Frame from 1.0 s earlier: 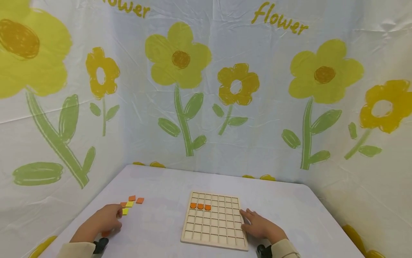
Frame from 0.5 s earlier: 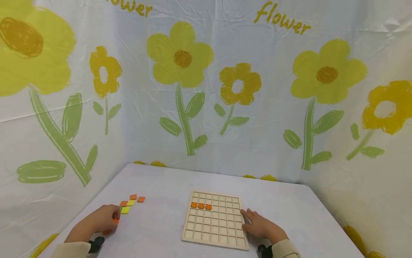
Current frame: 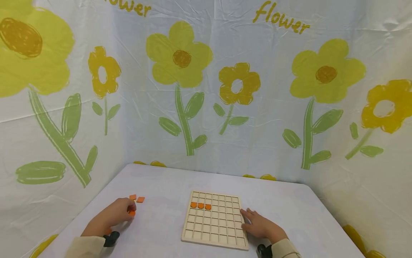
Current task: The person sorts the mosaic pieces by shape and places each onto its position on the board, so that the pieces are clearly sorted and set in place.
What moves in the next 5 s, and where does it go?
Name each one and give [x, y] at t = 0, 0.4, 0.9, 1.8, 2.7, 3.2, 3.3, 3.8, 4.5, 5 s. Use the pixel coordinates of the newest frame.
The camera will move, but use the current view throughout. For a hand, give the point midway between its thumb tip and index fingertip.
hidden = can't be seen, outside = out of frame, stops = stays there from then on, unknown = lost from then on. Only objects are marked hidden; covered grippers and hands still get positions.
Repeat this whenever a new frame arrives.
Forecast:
orange round mosaic piece: [132, 213] [147, 209] [162, 206] [189, 204] [206, 205] [212, 206] [213, 207] [216, 207] stops
left hand: [133, 217] [147, 212] [163, 209] [191, 207] [209, 207] [213, 210] [214, 209] [217, 211] stops

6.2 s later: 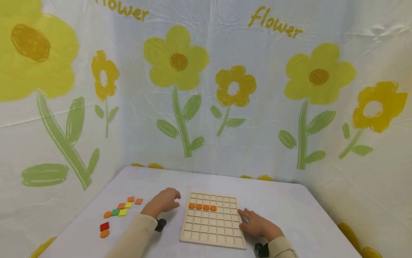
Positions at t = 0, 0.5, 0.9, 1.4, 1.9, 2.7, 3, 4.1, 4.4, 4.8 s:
orange round mosaic piece: [105, 233] [105, 233] [105, 233] [105, 233] [105, 233] hidden hidden hidden [150, 212] [163, 210]
left hand: [179, 204] [159, 208] [140, 213] [122, 220] [111, 230] [111, 231] [116, 227] [135, 219] [147, 216] [162, 213]

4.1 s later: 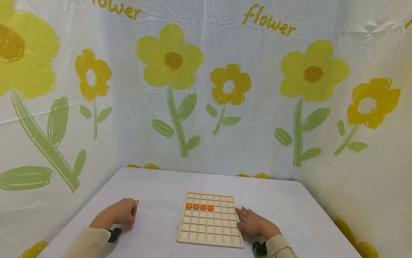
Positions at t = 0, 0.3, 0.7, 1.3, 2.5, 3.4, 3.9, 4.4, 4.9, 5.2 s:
orange round mosaic piece: hidden [146, 213] [159, 210] [175, 208] [204, 205] [215, 205] [218, 207] stops
left hand: [131, 220] [143, 217] [159, 214] [176, 212] [205, 209] [217, 208] [220, 209] stops

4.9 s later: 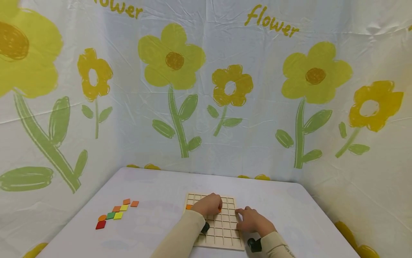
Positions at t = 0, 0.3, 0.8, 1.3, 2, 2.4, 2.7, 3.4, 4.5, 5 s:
left hand: [221, 214] [221, 213] [221, 214] [220, 212] [196, 207] [180, 208] [169, 209] [143, 209] [112, 215] [104, 221]

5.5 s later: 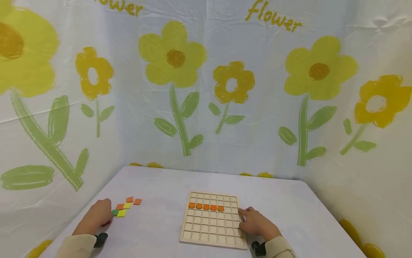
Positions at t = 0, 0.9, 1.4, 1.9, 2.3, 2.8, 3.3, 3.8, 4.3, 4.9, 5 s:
orange round mosaic piece: hidden [121, 207] [141, 203] [163, 201] [175, 200] [185, 200] [196, 202] [207, 201] [216, 203] [224, 205] [225, 205]

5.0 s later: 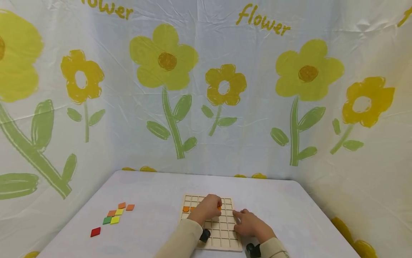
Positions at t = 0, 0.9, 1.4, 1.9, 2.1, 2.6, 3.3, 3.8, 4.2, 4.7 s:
left hand: [221, 212] [224, 215] [224, 215] [223, 212] [219, 211] [205, 209] [182, 206] [165, 208] [154, 209] [141, 210]

